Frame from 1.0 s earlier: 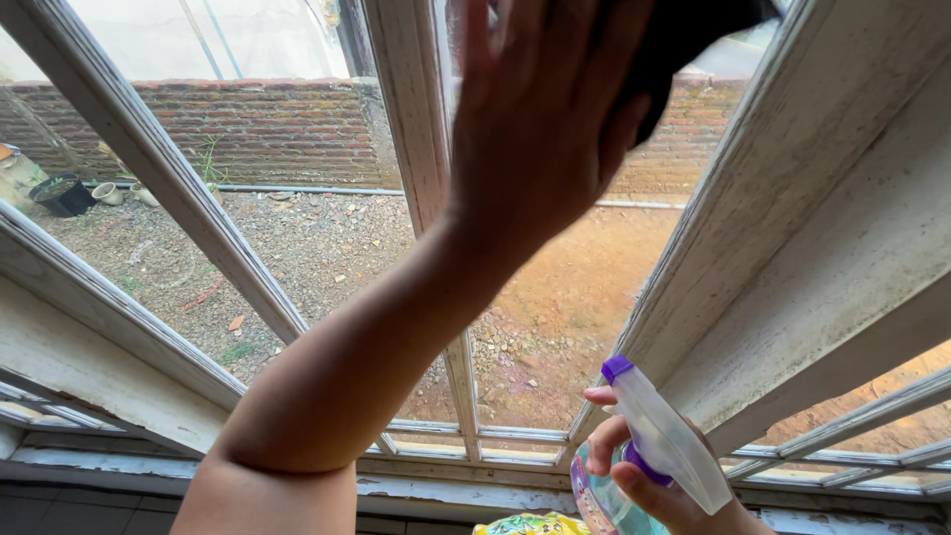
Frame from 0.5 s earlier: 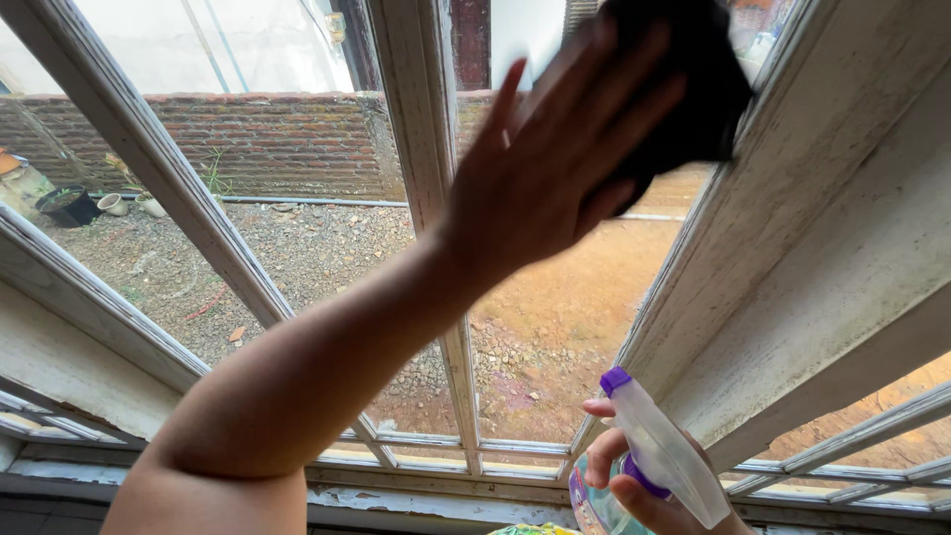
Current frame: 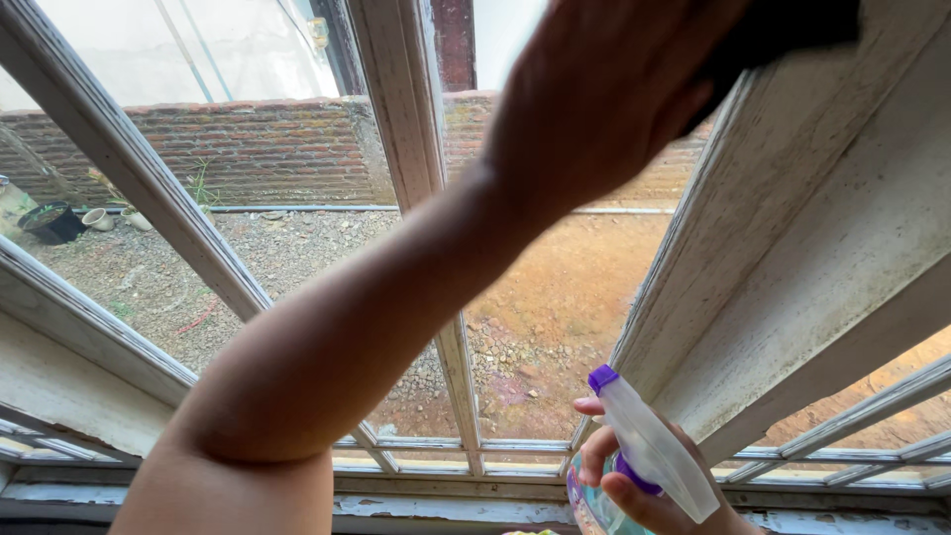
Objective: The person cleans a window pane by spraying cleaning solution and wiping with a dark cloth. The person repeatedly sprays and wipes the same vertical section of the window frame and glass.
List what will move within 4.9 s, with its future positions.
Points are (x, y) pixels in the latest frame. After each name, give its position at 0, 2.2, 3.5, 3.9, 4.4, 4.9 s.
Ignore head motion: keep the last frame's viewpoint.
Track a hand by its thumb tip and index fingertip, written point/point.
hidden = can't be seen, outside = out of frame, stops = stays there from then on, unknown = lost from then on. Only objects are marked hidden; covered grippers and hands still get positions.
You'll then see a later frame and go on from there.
black cloth: (758, 37) (770, 25) (535, 282) (521, 369) (526, 109) (542, 375)
spray bottle with purple nozzle: (636, 468) (663, 489) (634, 486) (642, 489) stops
left hand: (724, 115)/(752, 11) (737, 75)/outside (550, 316)/(535, 278) (516, 397)/(521, 373) (566, 180)/(529, 108) (533, 399)/(552, 370)
right hand: (606, 480)/(585, 401) (634, 498)/(620, 427) (605, 496)/(587, 422) (611, 503)/(601, 426) stops

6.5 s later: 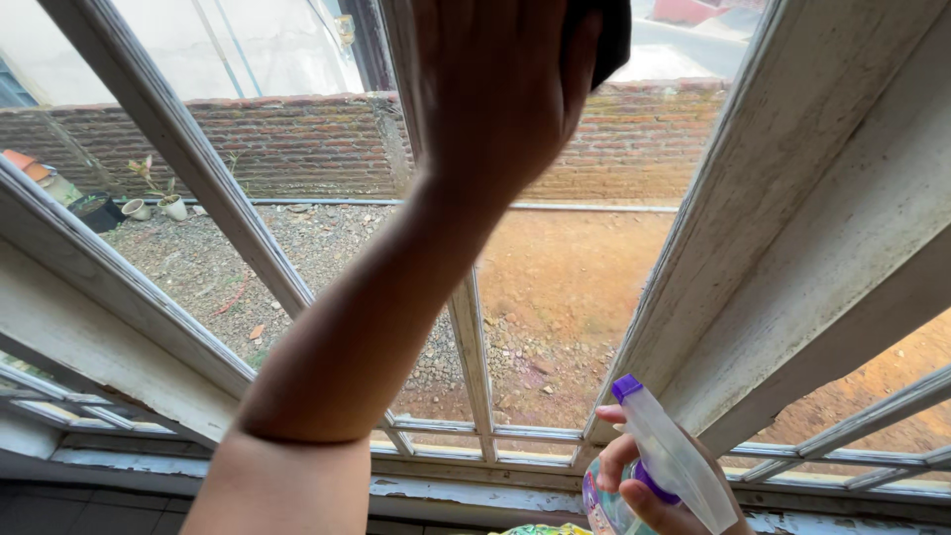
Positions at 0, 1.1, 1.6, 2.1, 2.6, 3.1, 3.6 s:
black cloth: (609, 33) hidden (662, 221) (707, 14) (587, 324) (439, 332) (587, 173)
spray bottle with purple nozzle: (651, 473) (640, 472) (656, 474) (665, 475) (654, 454) (644, 410) (673, 430)
right hand: (625, 489)/(607, 413) (613, 488)/(596, 409) (619, 480)/(614, 419) (635, 487)/(626, 415) (628, 464)/(615, 394) (618, 404)/(615, 351) (651, 424)/(647, 363)

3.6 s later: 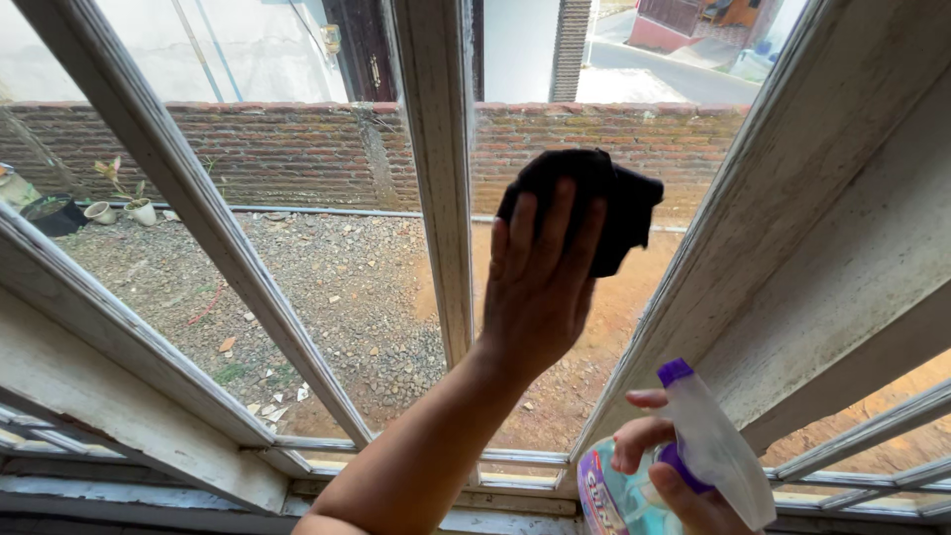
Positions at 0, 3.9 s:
black cloth: (590, 205) outside
spray bottle with purple nozzle: (676, 464) (660, 441)
left hand: (587, 267)/(586, 211) outside
right hand: (655, 459)/(647, 393) (625, 460)/(624, 399)

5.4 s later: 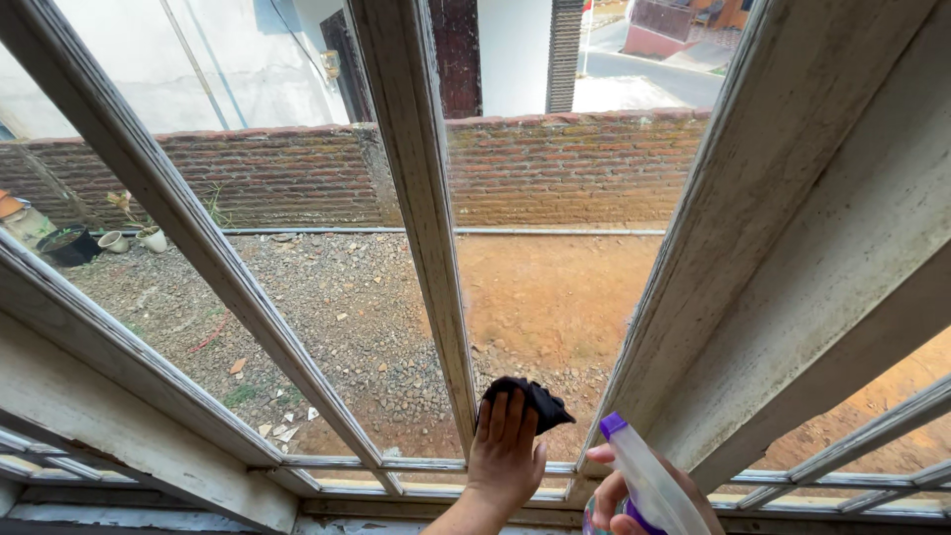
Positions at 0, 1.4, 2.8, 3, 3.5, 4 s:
black cloth: (529, 403) (555, 360) (571, 197) (552, 347) (633, 139) (666, 240)
spray bottle with purple nozzle: (643, 490) (677, 508) (682, 490) (693, 501) (683, 505) (682, 499)
left hand: (544, 446)/(531, 407) (563, 389)/(554, 359) (603, 257)/(576, 194) (573, 384)/(556, 350) (659, 196)/(647, 126) (678, 295)/(674, 232)
right hand: (611, 513)/(604, 449) (643, 524)/(632, 457) (655, 517)/(643, 449) (668, 527)/(651, 452) (652, 521)/(638, 457) (650, 517)/(640, 452)

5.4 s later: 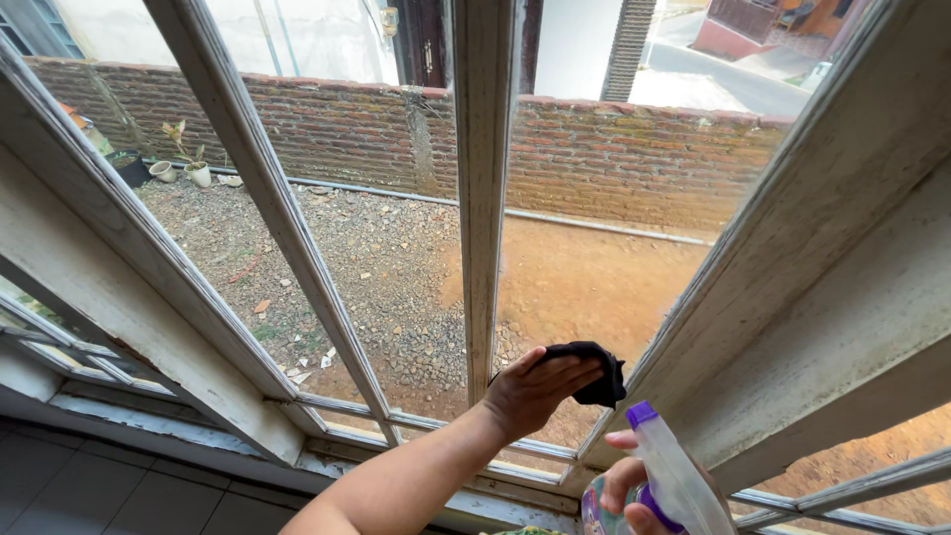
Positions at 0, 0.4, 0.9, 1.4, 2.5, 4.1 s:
black cloth: (590, 370) (650, 149) (508, 406) (363, 387) (391, 108) hidden
spray bottle with purple nozzle: (657, 487) (635, 490) (596, 474) (471, 372) (497, 384) (490, 426)
left hand: (566, 378)/(603, 361) (639, 214)/(649, 159) (493, 411)/(497, 386) (323, 396)/(348, 371) (410, 168)/(394, 101) unknown
right hand: (628, 504)/(621, 436) (604, 500)/(601, 439) (563, 492)/(563, 424) (436, 379)/(449, 331) (471, 384)/(488, 330) (458, 437)/(470, 387)

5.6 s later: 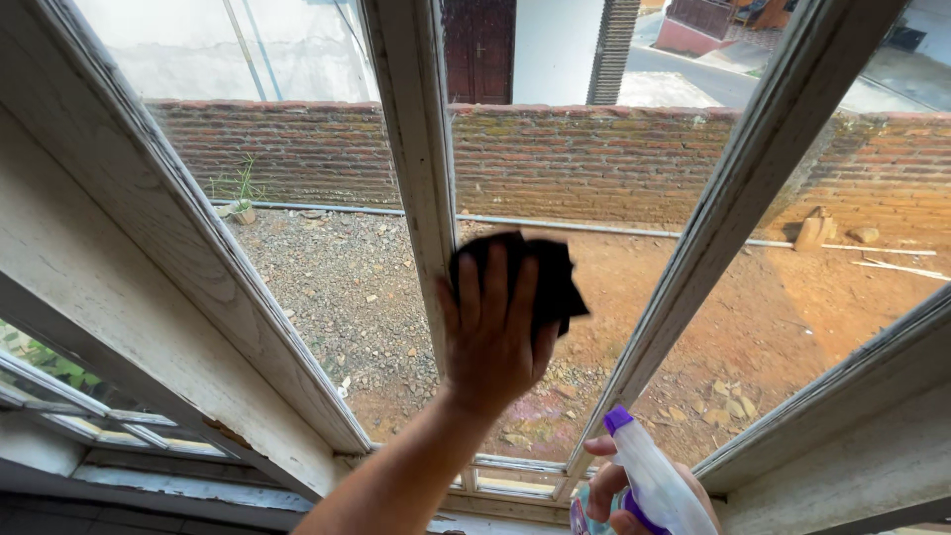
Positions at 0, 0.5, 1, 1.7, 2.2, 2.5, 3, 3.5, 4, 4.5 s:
black cloth: (526, 281) (627, 187) (810, 18) (579, 396) (570, 164) (524, 342) (531, 373) (562, 322) (558, 278) (508, 333)
spray bottle with purple nozzle: (642, 487) (690, 485) (710, 491) (707, 487) (691, 488) (672, 488) (653, 487) (667, 499) (679, 431) (694, 414)
right hand: (614, 509)/(599, 446) (666, 515)/(638, 442) (696, 523)/(653, 446) (688, 511)/(654, 442) (666, 510)/(635, 441) (648, 507)/(622, 440) (630, 511)/(615, 442) (641, 512)/(627, 440) (653, 430)/(642, 376) (684, 410)/(670, 334)

